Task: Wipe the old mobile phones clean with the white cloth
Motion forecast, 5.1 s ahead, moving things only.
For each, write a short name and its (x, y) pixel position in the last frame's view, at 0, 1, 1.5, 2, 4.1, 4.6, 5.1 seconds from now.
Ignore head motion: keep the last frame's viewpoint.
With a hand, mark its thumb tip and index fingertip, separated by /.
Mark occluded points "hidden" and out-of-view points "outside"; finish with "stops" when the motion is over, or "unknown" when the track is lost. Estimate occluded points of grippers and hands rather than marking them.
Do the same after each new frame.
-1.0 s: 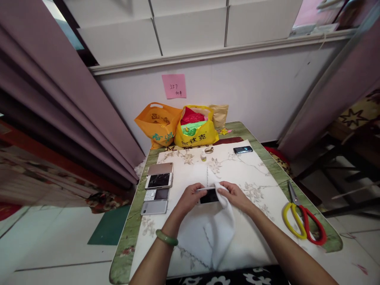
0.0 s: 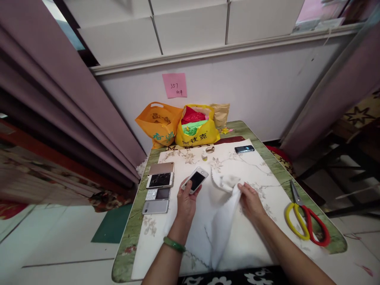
small white smartphone: (195, 180) (205, 184) (205, 199) hidden (204, 196) (207, 201) (208, 202)
white cloth: (214, 218) (220, 216) (213, 224) (209, 226) (211, 226) (213, 223) (221, 214)
left hand: (191, 182)/(188, 180) (198, 182)/(199, 181) (197, 183)/(212, 186) unknown
right hand: (238, 186)/(237, 186) (259, 185)/(260, 185) (224, 193)/(221, 186) (200, 203)/(200, 203) (203, 210)/(206, 211) (220, 181)/(222, 184) (266, 179)/(261, 183)

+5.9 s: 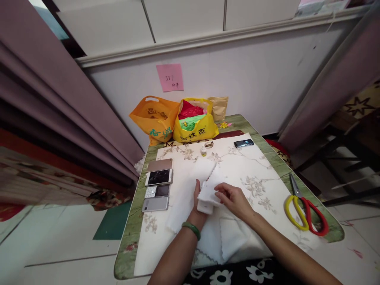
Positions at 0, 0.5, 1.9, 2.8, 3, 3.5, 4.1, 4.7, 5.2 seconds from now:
small white smartphone: (205, 203) (206, 198) (206, 198) (210, 189) (218, 185) (210, 188) (213, 187) (206, 195) (208, 188)
left hand: (200, 180)/(211, 184) (202, 179)/(211, 176) (202, 179)/(212, 174) (200, 177)/(210, 177) (207, 180)/(211, 180) (203, 181)/(204, 183) (221, 199)/(207, 176) (210, 198)/(199, 182) (210, 199)/(198, 182)
right hand: (215, 196)/(213, 194) (209, 188)/(213, 190) (219, 178)/(221, 182) (216, 202)/(212, 190) (228, 188)/(225, 183) (253, 178)/(251, 180) (232, 180)/(233, 175) (208, 188)/(206, 186) (210, 183)/(208, 183)

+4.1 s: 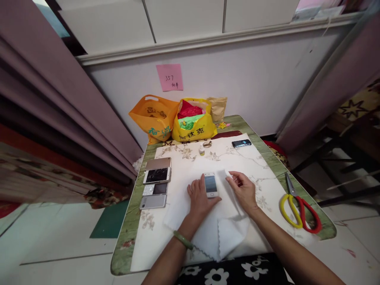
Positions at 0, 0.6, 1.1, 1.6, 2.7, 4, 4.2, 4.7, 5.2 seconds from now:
small white smartphone: (210, 185) (202, 192) (205, 186) (204, 187) (208, 184) (212, 184) (211, 186) (219, 197) (206, 205)
white cloth: (214, 218) (210, 219) (209, 217) (211, 218) (213, 211) (218, 206) (219, 209) (219, 212) (214, 224)
left hand: (218, 197)/(204, 175) (207, 196)/(197, 181) (207, 197)/(196, 181) (207, 197)/(196, 180) (207, 196)/(197, 180) (251, 254)/(251, 241) (215, 201)/(205, 186) (211, 205)/(208, 190) (211, 207)/(200, 185)
right hand: (229, 178)/(230, 174) (205, 187)/(203, 185) (207, 182)/(206, 182) (208, 181)/(207, 182) (244, 172)/(243, 173) (262, 188)/(266, 196) (258, 186)/(266, 183) (257, 182)/(265, 186) (216, 192)/(215, 192)

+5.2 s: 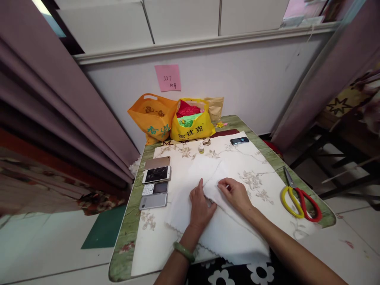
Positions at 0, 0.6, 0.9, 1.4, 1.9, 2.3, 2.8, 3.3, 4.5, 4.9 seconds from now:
small white smartphone: (210, 199) (215, 190) (216, 191) (217, 190) stops
right hand: (219, 187)/(218, 187) (221, 183)/(223, 185) (220, 183)/(221, 186) (218, 180)/(218, 182) (219, 176)/(220, 180) (222, 176)/(223, 179) (229, 187)/(228, 188) (226, 180)/(226, 182) (227, 189)/(228, 189) (227, 190)/(227, 190)

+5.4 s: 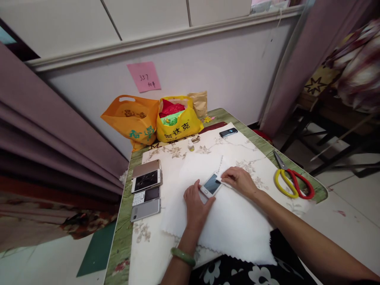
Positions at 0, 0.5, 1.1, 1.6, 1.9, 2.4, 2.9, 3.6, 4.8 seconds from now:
small white smartphone: (211, 184) (212, 185) (205, 194) (206, 192) (211, 186) (213, 184) (209, 184) (203, 187) (211, 183)
left hand: (211, 197)/(200, 181) (211, 198)/(199, 181) (209, 198)/(199, 181) (211, 198)/(199, 181) (212, 198)/(199, 181) (211, 197)/(201, 185) (204, 191)/(204, 190) (203, 191)/(204, 191) (208, 195)/(199, 184)
right hand: (223, 177)/(224, 177) (219, 173)/(221, 175) (203, 185)/(205, 186) (206, 181)/(209, 183) (215, 175)/(218, 177) (220, 169)/(222, 171) (218, 170)/(219, 173) (207, 181)/(208, 182) (247, 151)/(246, 153)

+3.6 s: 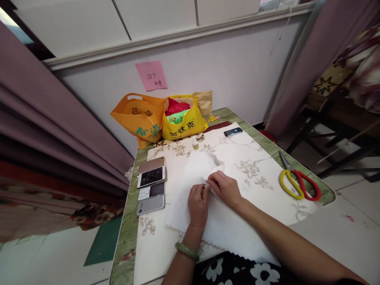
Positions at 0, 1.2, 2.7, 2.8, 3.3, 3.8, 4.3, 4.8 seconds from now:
small white smartphone: (207, 184) (215, 180) (211, 180) (206, 178) (203, 185) (206, 187) (214, 185) (217, 189)
white cloth: (220, 212) (220, 203) (219, 208) (218, 206) (218, 208) (219, 214) (219, 206) (223, 208)
left hand: (207, 188)/(208, 188) (212, 193)/(203, 181) (204, 188)/(199, 179) (200, 183)/(197, 176) (205, 191)/(202, 184) (208, 194)/(210, 187) (205, 192)/(206, 186) (221, 200)/(202, 179)
right hand: (211, 178)/(212, 180) (251, 150)/(251, 153) (228, 174)/(228, 176) (229, 174)/(229, 176) (229, 172)/(229, 175) (211, 180)/(210, 182) (240, 165)/(240, 169) (238, 166)/(237, 169)

